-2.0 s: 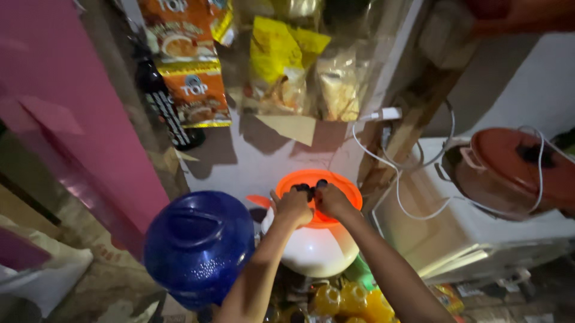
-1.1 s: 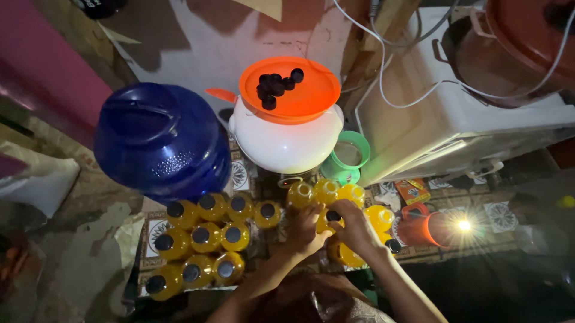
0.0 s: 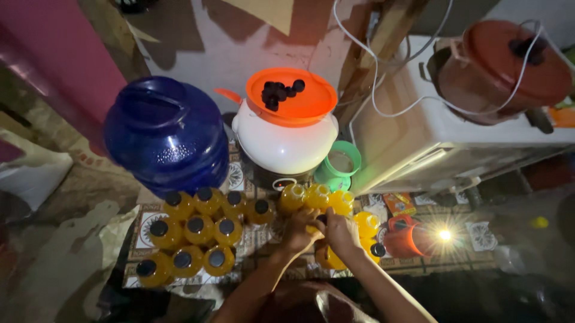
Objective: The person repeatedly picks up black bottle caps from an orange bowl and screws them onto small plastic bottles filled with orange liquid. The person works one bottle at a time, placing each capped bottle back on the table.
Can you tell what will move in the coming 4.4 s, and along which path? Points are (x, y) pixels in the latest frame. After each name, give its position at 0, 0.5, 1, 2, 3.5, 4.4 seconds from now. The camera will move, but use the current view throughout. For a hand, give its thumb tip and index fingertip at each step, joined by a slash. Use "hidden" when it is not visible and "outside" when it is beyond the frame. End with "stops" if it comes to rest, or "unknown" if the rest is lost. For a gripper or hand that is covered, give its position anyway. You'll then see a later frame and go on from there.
small bottle of orange liquid: (315, 225) (317, 222) (316, 225) (257, 236) (259, 227) (259, 227)
small bottle of orange liquid: (372, 249) (372, 249) (372, 249) (372, 249) (317, 280) (263, 255)
black bottle cap: (323, 219) (324, 216) (322, 222) (257, 234) (260, 226) (260, 226)
left hand: (321, 234)/(320, 219) (326, 223)/(318, 205) (325, 235)/(319, 212) (267, 250)/(256, 235) (303, 264)/(309, 250) (254, 230)/(258, 219)
right hand: (315, 222)/(326, 216) (319, 225)/(328, 213) (319, 231)/(322, 214) (263, 243)/(265, 217) (315, 288)/(319, 267) (255, 269)/(253, 252)

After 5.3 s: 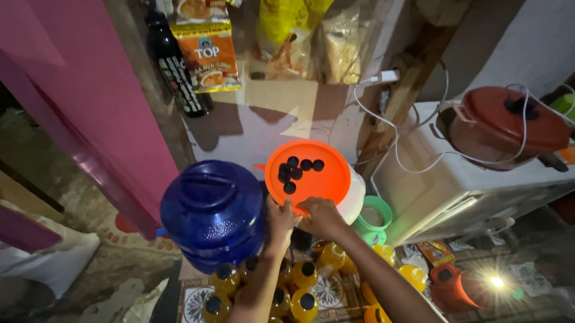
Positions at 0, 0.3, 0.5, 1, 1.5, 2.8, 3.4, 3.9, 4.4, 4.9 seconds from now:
small bottle of orange liquid: (376, 315) (376, 315) (376, 315) (376, 315) (376, 315) outside outside outside (371, 319) (329, 298)
black bottle cap: hidden hidden hidden (311, 168) (365, 206) outside (405, 322) (404, 322) (377, 311) (332, 292)
left hand: (289, 201)/(279, 192) (290, 199)/(283, 188) (289, 197)/(281, 185) (291, 189)/(284, 181) (298, 189)/(272, 185) outside/(397, 314) outside/(394, 311) outside/(395, 310) outside outside/(334, 311)
right hand: (304, 220)/(301, 209) (302, 198)/(291, 194) (290, 181)/(286, 167) (302, 169)/(307, 166) (366, 218)/(365, 199) outside/(404, 318) outside/(411, 316) outside/(404, 312) (376, 322)/(372, 301) (331, 304)/(326, 284)

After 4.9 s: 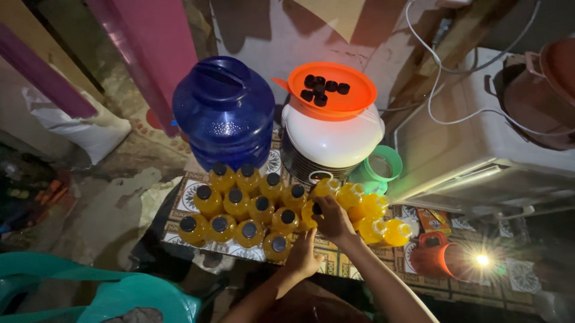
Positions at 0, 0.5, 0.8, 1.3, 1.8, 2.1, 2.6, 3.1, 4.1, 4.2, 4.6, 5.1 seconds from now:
small bottle of orange liquid: (370, 230) (370, 230) (370, 230) (370, 230) (370, 230) (370, 230) (381, 225) (378, 225) (371, 226) (371, 228) (373, 232) (322, 238)
black bottle cap: (321, 100) (321, 100) (321, 100) (320, 82) (354, 91) (385, 149) (393, 222) (385, 222) (382, 223) (380, 225) (378, 230) (326, 236)
left hand: (321, 255)/(315, 226) (329, 202)/(325, 203) (320, 125)/(314, 106) (320, 105)/(317, 85) (326, 117)/(321, 89) (367, 177)/(366, 158) (382, 239)/(381, 213) (383, 235)/(381, 217) (374, 235)/(376, 216) (375, 235)/(377, 217) (357, 225)/(361, 211) (319, 209)/(328, 207)
right hand: (313, 217)/(314, 200) (332, 185)/(327, 170) (341, 119)/(338, 111) (319, 87)/(323, 83) (343, 87)/(344, 87) (376, 152)/(379, 144) (390, 229)/(395, 213) (383, 228)/(384, 217) (384, 231)/(386, 212) (379, 232)/(386, 217) (371, 235)/(381, 218) (322, 244)/(326, 224)

